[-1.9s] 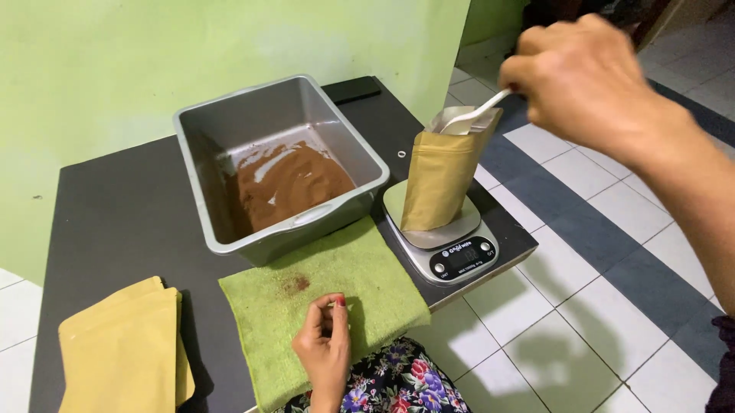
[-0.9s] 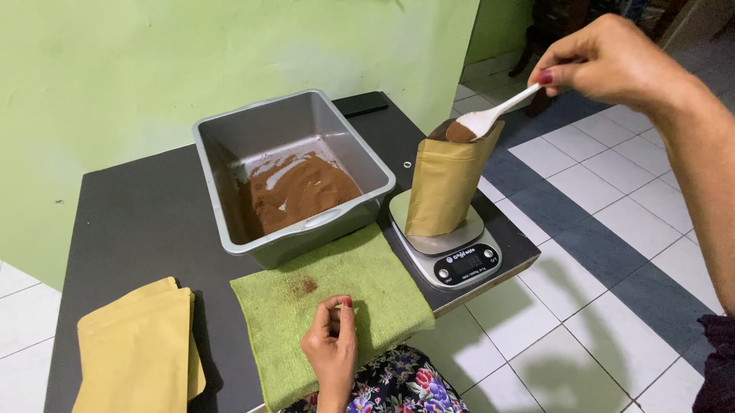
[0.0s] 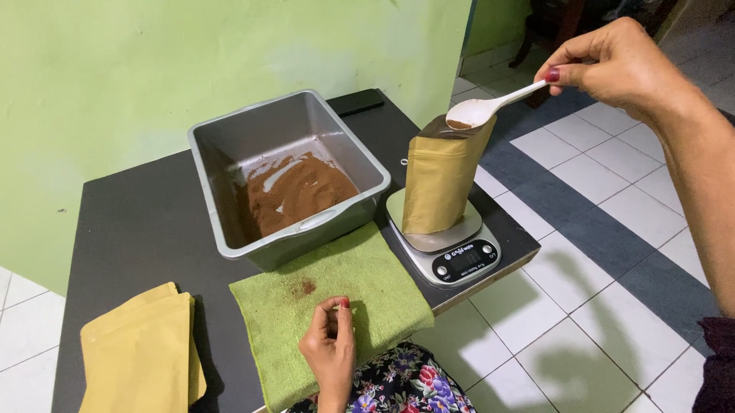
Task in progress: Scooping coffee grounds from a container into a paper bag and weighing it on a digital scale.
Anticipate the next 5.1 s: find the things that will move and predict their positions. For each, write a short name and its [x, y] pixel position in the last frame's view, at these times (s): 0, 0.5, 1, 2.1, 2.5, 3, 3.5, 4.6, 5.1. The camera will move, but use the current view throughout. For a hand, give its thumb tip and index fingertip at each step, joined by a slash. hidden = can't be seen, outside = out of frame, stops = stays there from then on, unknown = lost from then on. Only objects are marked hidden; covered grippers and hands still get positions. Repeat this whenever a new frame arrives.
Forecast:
white plastic spoon: [496, 103] [504, 98] hidden hidden [478, 120] [494, 111] [502, 110] hidden hidden
right hand: [553, 75]/[544, 76] [568, 68]/[556, 78] unknown

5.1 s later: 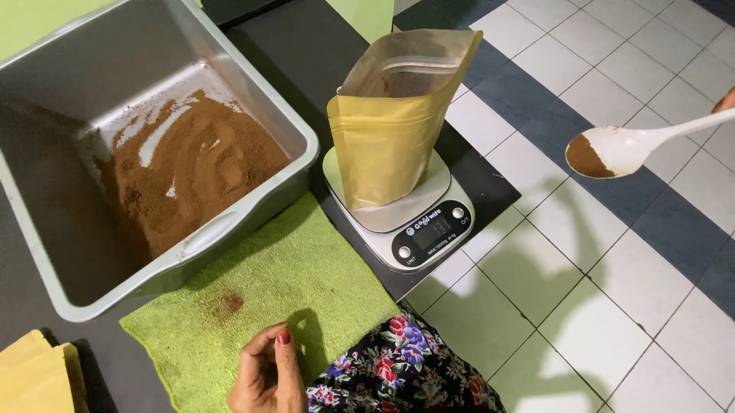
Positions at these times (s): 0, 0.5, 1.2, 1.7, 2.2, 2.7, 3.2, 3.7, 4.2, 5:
white plastic spoon: hidden [415, 25] outside [424, 71] [482, 23] [481, 7] [483, 8] [489, 8] [534, 2] [424, 47]
left hand: [289, 340]/[287, 334] [284, 340]/[281, 329] [289, 336]/[289, 326] [287, 341]/[286, 331] [289, 340]/[288, 331] [290, 339]/[289, 330] [292, 336]/[291, 327] [292, 334]/[291, 325] [295, 331]/[291, 324] [297, 325]/[295, 318]

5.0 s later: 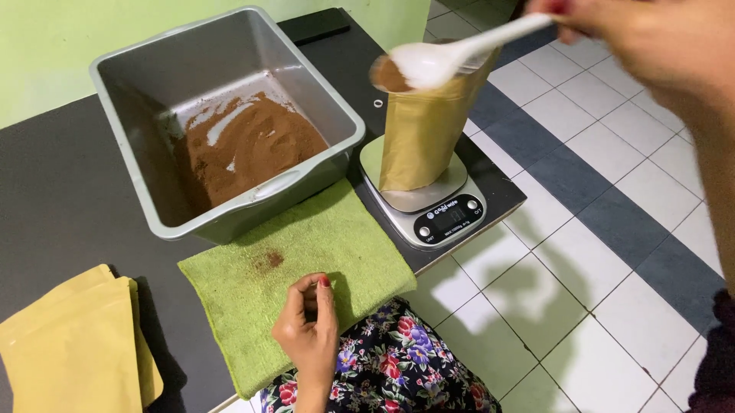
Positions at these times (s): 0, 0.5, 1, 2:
white plastic spoon: [462, 52] [482, 49] [505, 45] hidden

